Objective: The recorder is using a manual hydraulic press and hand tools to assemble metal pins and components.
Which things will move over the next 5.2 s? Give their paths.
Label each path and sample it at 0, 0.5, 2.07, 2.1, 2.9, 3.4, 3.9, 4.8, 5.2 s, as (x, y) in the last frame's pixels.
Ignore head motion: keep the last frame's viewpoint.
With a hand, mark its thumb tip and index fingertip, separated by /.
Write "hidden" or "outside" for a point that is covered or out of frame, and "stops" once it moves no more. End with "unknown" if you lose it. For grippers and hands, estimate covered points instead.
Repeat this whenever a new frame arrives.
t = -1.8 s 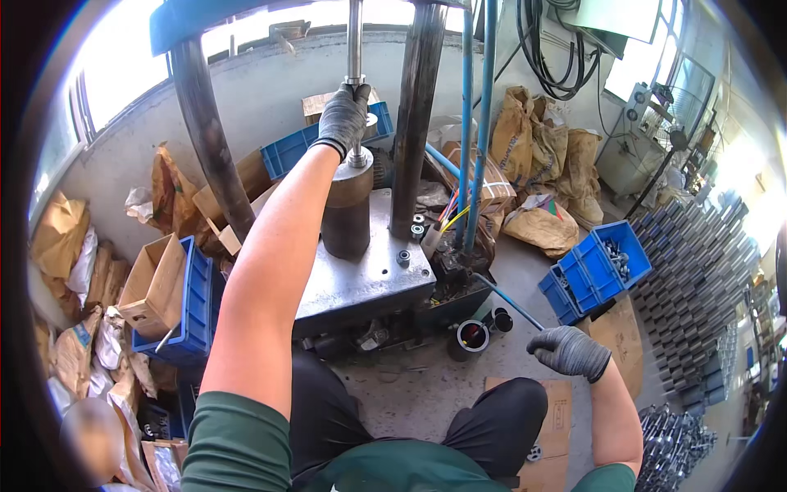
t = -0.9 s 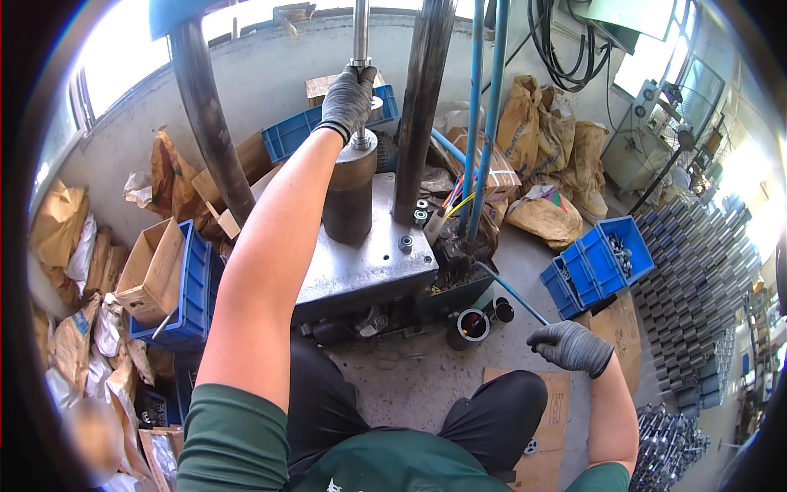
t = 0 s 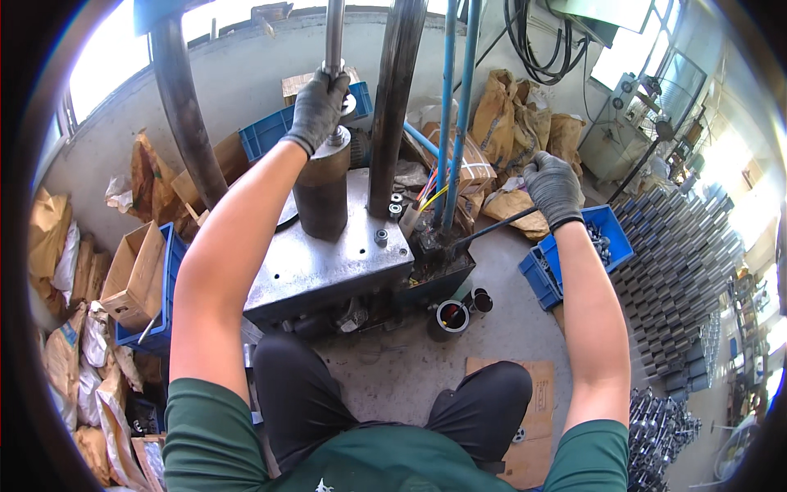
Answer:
blue press lever with ball knob: (504, 223) (493, 261) (498, 271) stops
steel shaft with fitted wheel: (336, 108) (352, 279) (444, 321) (455, 319) outside outside hidden hidden hidden
steel sleeve tube: (334, 31) (280, 220) hidden hidden hidden hidden hidden (305, 242) (305, 242)
left hand: (347, 77)/(345, 80) (329, 250)/(347, 251) (409, 302)/(414, 293) (410, 301)/(416, 294) (422, 341)/(425, 341) (415, 358)/(420, 354) (415, 368)/(419, 358) (295, 308)/(300, 298) (230, 400)/(226, 399)
right hand: (532, 163)/(535, 166) (531, 246)/(538, 247) (452, 336)/(451, 333) (465, 333)/(463, 333) outside outside outside (524, 320)/(505, 312) (455, 335)/(449, 330)

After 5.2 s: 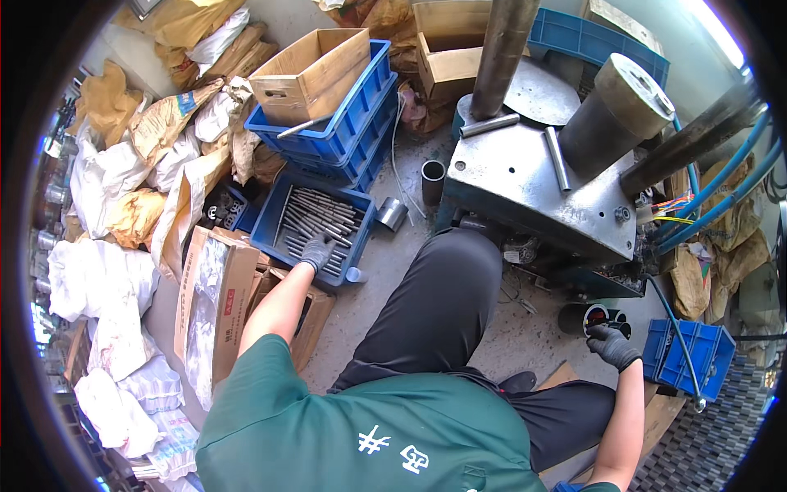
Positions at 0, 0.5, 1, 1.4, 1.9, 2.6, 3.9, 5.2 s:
steel shaft: hidden hidden hidden (299, 245) (502, 147) (582, 235) (609, 278) (537, 460)
small ball bearing: (622, 214) (622, 214) (622, 214) (622, 214) (622, 214) (618, 230) hidden hidden
left hand: (335, 241)/(330, 237) (333, 255)/(328, 252) (323, 244)/(315, 243) (305, 235)/(309, 232) (519, 185)/(534, 173) (578, 271)/(584, 261) (582, 286)/(588, 278) (543, 330)/(557, 329)
right hand: (590, 343)/(588, 334) (612, 341)/(609, 336) (608, 341)/(605, 335) (602, 328)/(599, 322) (608, 317)/(614, 306) (603, 230)/(616, 214) (635, 278)/(640, 264) (552, 463)/(542, 462)

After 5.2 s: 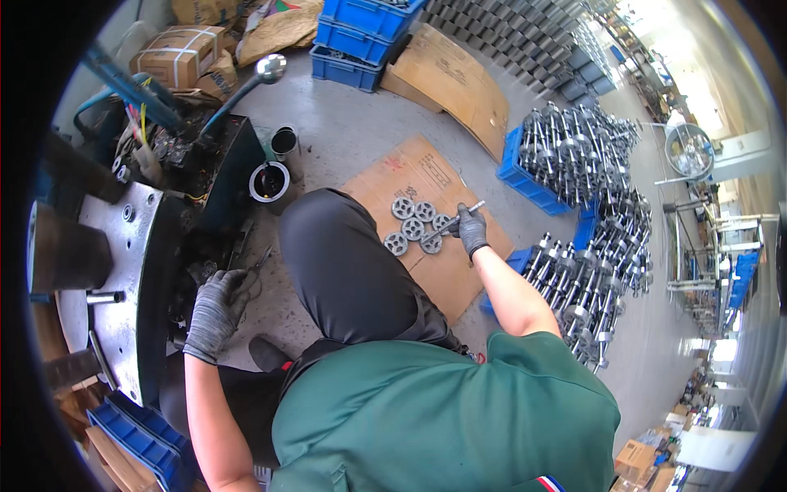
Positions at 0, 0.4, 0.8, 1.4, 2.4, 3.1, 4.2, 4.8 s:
blue press lever with ball knob: (234, 98) (234, 98) (234, 98) (234, 98) (234, 98) (234, 98) (211, 123) (211, 120)
steel shaft: (453, 221) (431, 240) (397, 247) hidden (423, 179) (310, 165) (166, 274) (156, 284)
metal wheel with holes: (396, 244) (396, 244) (387, 244) (393, 245) (438, 202) hidden (217, 262) (197, 272)
left hand: (241, 295)/(241, 275) (242, 296)/(243, 280) (234, 305)/(232, 288) (247, 308)/(241, 296) (254, 294)/(247, 284) (252, 278)/(243, 262) (184, 261)/(192, 256) (168, 268)/(174, 264)
right hand: (460, 203)/(456, 214) (445, 227)/(439, 233) (384, 245)/(389, 238) (384, 241)/(397, 233) (421, 189)/(436, 200) (328, 178)/(329, 171) (233, 123)/(235, 74) (242, 97)/(236, 97)

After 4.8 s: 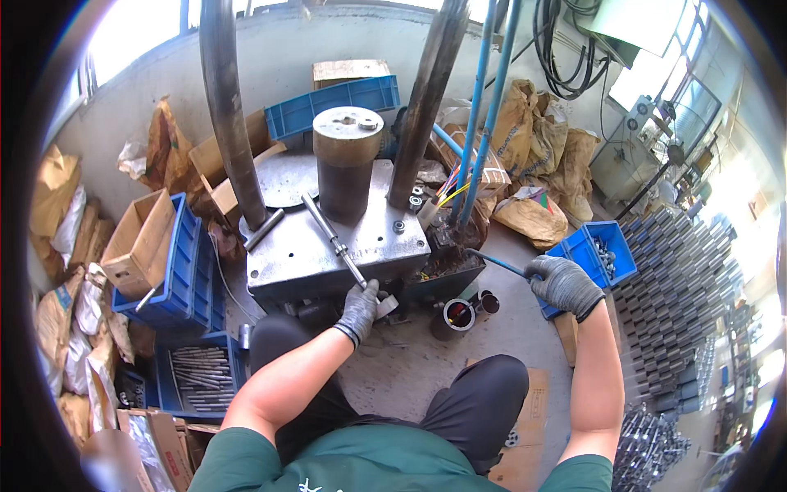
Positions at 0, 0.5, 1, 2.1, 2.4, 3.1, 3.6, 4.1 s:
blue press lever with ball knob: (508, 267) (508, 264) (514, 265) (503, 291) (502, 288) (503, 287) (502, 286) (512, 272)
steel sleeve tube: (318, 218) (310, 129) (338, 17) (351, 19) (352, 21) (352, 24) (351, 29) (351, 37)
steel shaft: (355, 273) (344, 219) (326, 89) (345, 83) stops
metal wheel with holes: (385, 306) (361, 248) (328, 121) (349, 114) stops
left hand: (376, 280)/(378, 283) (359, 225)/(359, 217) (337, 94)/(334, 93) (354, 85)/(350, 89) stops
right hand: (535, 279)/(529, 273) (511, 279)/(524, 264) (518, 273)/(525, 267) (516, 342)/(521, 342) (517, 336)/(521, 337) (519, 332)/(523, 334) (523, 328)/(524, 334) (548, 281)/(547, 276)

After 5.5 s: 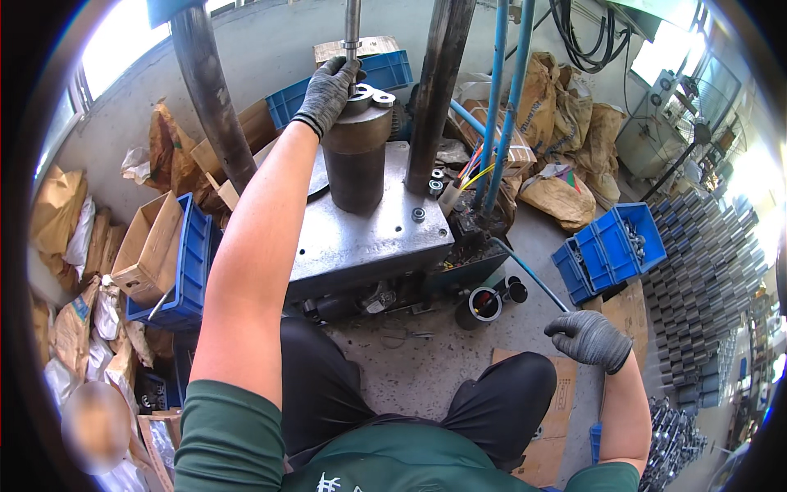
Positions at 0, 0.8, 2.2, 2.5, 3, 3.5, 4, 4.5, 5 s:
blue press lever with ball knob: (536, 280) (536, 277) (547, 234) (554, 209) (548, 209) (552, 238) (560, 267) stops
steel shaft: (352, 68) (350, 70) (350, 75) (351, 78) (344, 76) (349, 75) (359, 77) (362, 78) (358, 83)
small ball bearing: (418, 214) (418, 214) (418, 214) (418, 214) (418, 214) (418, 214) (418, 214) (418, 216) (388, 102)
left hand: (357, 60)/(361, 64) (355, 66)/(358, 65) (358, 59)/(349, 59) (355, 54)/(337, 58) (352, 57)/(347, 61) (355, 57)/(350, 57) (363, 53)/(365, 68) (370, 68)/(368, 66) (368, 73)/(367, 70)
right hand: (559, 335)/(552, 324) (555, 328)/(552, 317) (589, 198)/(599, 198) (578, 147)/(599, 152) (583, 132)/(594, 151) (604, 199)/(604, 195) (478, 264)/(476, 241) (416, 221)/(422, 214) (390, 106)/(391, 95)

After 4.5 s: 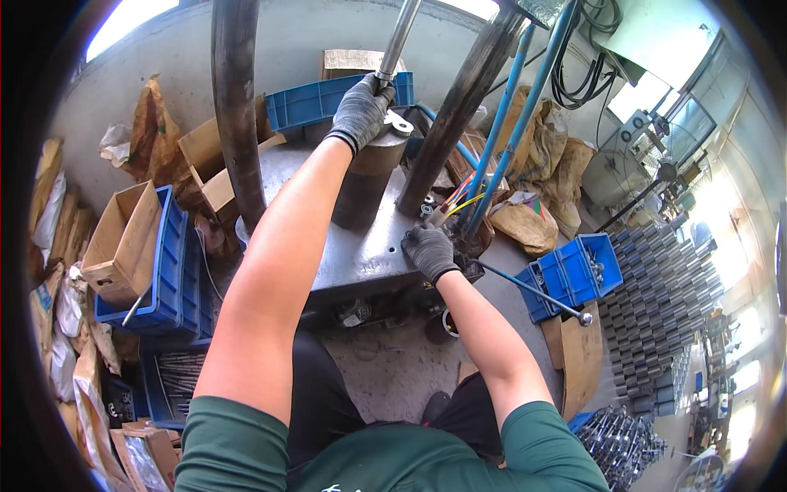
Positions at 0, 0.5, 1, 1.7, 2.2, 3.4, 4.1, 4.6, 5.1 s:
blue press lever with ball knob: (534, 289) (534, 289) (534, 289) (534, 289) (534, 289) (537, 239) (538, 242) (539, 269) (529, 276)
steel sleeve tube: (400, 34) (395, 36) (359, 31) (274, 69) (322, 21) outside outside outside outside
steel shaft: (380, 97) (374, 101) (372, 96) (363, 98) (381, 84) (371, 77) (396, 81) stops
metal wheel with holes: (383, 118) (384, 114) (384, 110) (378, 104) (391, 97) (379, 89) (400, 89) stops
small ball bearing: (409, 237) (409, 130) (398, 125) (395, 119) (401, 123) (385, 122) stops
left hand: (391, 89)/(387, 86) (387, 93)/(385, 89) (382, 82)/(380, 80) (347, 83)/(348, 67) (381, 61)/(377, 70) (376, 45)/(373, 57) (420, 45)/(409, 57) (427, 49)/(417, 57) (418, 46)/(411, 57)
right hand: (407, 242)/(412, 235) (409, 133)/(412, 122) (392, 126)/(398, 117) (388, 125)/(398, 116) (402, 159)/(407, 148) (569, 172)/(582, 164) (569, 185)/(570, 191) (574, 244)/(582, 227) (563, 276)/(568, 249)

